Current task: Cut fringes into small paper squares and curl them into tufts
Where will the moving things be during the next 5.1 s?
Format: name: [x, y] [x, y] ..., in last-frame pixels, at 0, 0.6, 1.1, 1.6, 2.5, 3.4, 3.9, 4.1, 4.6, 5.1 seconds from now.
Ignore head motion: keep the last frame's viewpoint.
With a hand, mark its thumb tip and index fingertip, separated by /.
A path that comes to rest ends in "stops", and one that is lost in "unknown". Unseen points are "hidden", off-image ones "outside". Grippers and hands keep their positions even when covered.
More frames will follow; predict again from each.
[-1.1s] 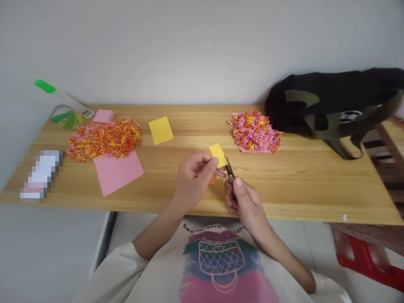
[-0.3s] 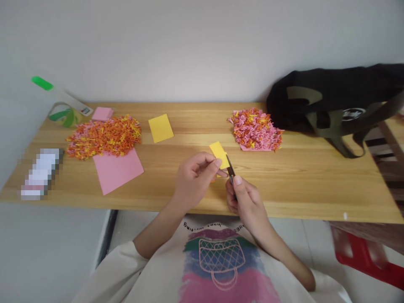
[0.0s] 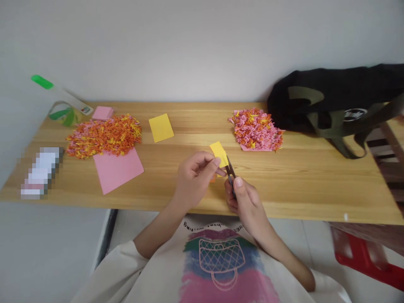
blue-handled thread snips: [232, 178] [231, 178] [230, 177] [228, 176] [226, 176] [226, 179] [226, 177] [226, 177] [225, 176] [248, 161]
right hand: [233, 179]/[231, 197] [233, 178]/[228, 198] [232, 178]/[230, 198] [230, 177]/[229, 198] [229, 177]/[228, 199] [229, 181]/[228, 202] [228, 179]/[227, 200] [227, 180]/[227, 201] [226, 178]/[228, 199] [233, 166]/[231, 170]

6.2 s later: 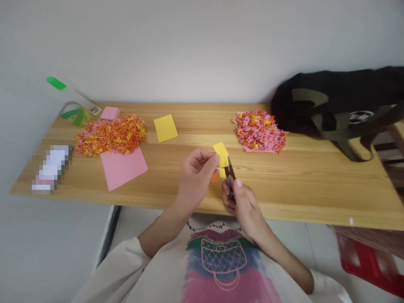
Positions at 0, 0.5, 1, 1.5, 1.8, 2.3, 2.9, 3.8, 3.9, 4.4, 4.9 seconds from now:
small fringed yellow paper square: [223, 161] [223, 162] [221, 160] [222, 162] [222, 162] [221, 162] [212, 156] [143, 171] [156, 160] [164, 149] [119, 129]
large yellow paper sheet: [165, 128] [165, 128] [165, 128] [165, 128] [165, 128] [165, 128] [165, 128] [165, 128] [165, 128] [165, 127] [137, 97]
left hand: [222, 155]/[216, 162] [221, 157]/[217, 162] [219, 155]/[214, 161] [219, 158]/[215, 163] [218, 158]/[215, 162] [217, 158]/[214, 163] [209, 153]/[205, 159] [137, 169]/[142, 170] [148, 159]/[154, 164] [158, 148]/[162, 151] [112, 126]/[118, 129]
right hand: [235, 178]/[227, 198] [233, 178]/[228, 199] [233, 179]/[228, 200] [236, 178]/[228, 201] [234, 178]/[228, 200] [234, 179]/[229, 201] [231, 178]/[227, 198] [172, 121]/[176, 119] [169, 118]/[174, 117] [165, 123]/[170, 123] [147, 103]/[150, 97]

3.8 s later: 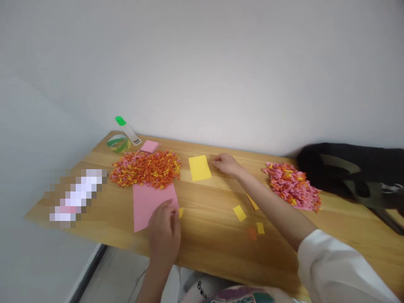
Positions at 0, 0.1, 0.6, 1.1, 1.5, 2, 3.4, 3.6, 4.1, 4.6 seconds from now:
small fringed yellow paper square: [181, 213] [196, 203] [201, 190] [164, 165] [145, 148] [143, 149] [223, 234] [182, 221] [173, 215] [243, 225]
large yellow paper sheet: [199, 167] [199, 167] [200, 166] [183, 139] hidden hidden [157, 142] stops
left hand: [176, 211]/[178, 211] [189, 201]/[192, 207] [195, 188]/[199, 192] [160, 162]/[162, 165] [141, 146]/[143, 148] [140, 147]/[142, 150] [217, 230]/[216, 234] [181, 219]/[181, 221] [168, 212]/[168, 214] [241, 223]/[235, 222]
right hand: [209, 163]/[211, 160] [205, 159]/[207, 157] [201, 163]/[203, 162] [190, 144]/[191, 139] unknown

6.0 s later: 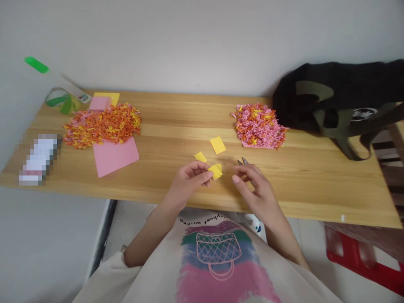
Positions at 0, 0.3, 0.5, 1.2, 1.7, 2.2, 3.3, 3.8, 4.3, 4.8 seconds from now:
small fringed yellow paper square: [215, 172] [222, 171] [222, 176] [240, 201] [244, 209] [242, 208] [246, 185] [246, 185] [246, 188] [248, 188]
left hand: [215, 173]/[210, 172] [221, 174]/[215, 173] [220, 172]/[218, 189] [243, 194]/[228, 212] [252, 203]/[230, 223] [241, 200]/[225, 217] [241, 186]/[239, 201] [244, 186]/[241, 203] [245, 187]/[240, 206] [246, 186]/[244, 204]
right hand: [232, 176]/[230, 170] [230, 175]/[226, 174] [235, 178]/[227, 177] [252, 188]/[241, 203] [255, 201]/[244, 217] [241, 196]/[246, 213] [251, 166]/[239, 177] [252, 168]/[239, 180] [251, 170]/[244, 194] [267, 168]/[249, 195]

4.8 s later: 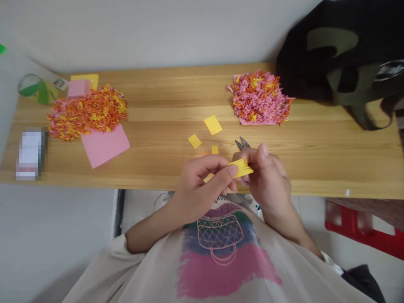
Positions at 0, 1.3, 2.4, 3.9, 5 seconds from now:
small fringed yellow paper square: [242, 168] [236, 170] [239, 170] [227, 149] [227, 149]
left hand: [239, 166]/[238, 186] [236, 167]/[230, 188] [236, 168]/[228, 189] [219, 154]/[221, 157] [234, 163]/[224, 156]
right hand: [264, 143]/[244, 176] [239, 155]/[237, 180] [255, 154]/[239, 178] [230, 158]/[234, 153] [230, 154]/[231, 163]

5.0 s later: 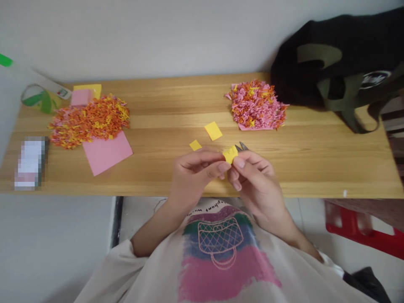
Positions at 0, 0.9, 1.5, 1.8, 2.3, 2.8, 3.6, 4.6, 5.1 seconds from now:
small fringed yellow paper square: [230, 155] [230, 156] [231, 158] [231, 161] [228, 165] [227, 171] [224, 187] [203, 180] [191, 149]
left hand: [238, 168]/[228, 162] [233, 164]/[233, 171] [235, 168]/[237, 173] [236, 172]/[234, 174] [236, 175]/[228, 178] [238, 185]/[223, 179] [244, 199]/[220, 179] [239, 200]/[207, 176] [226, 157]/[194, 157]
right hand: [234, 160]/[234, 168] [235, 164]/[236, 156] [236, 166]/[236, 161] [234, 169]/[233, 165] [233, 178]/[230, 163] [232, 186]/[225, 174] [264, 216]/[225, 190] [214, 250]/[201, 208] [182, 205]/[191, 163]

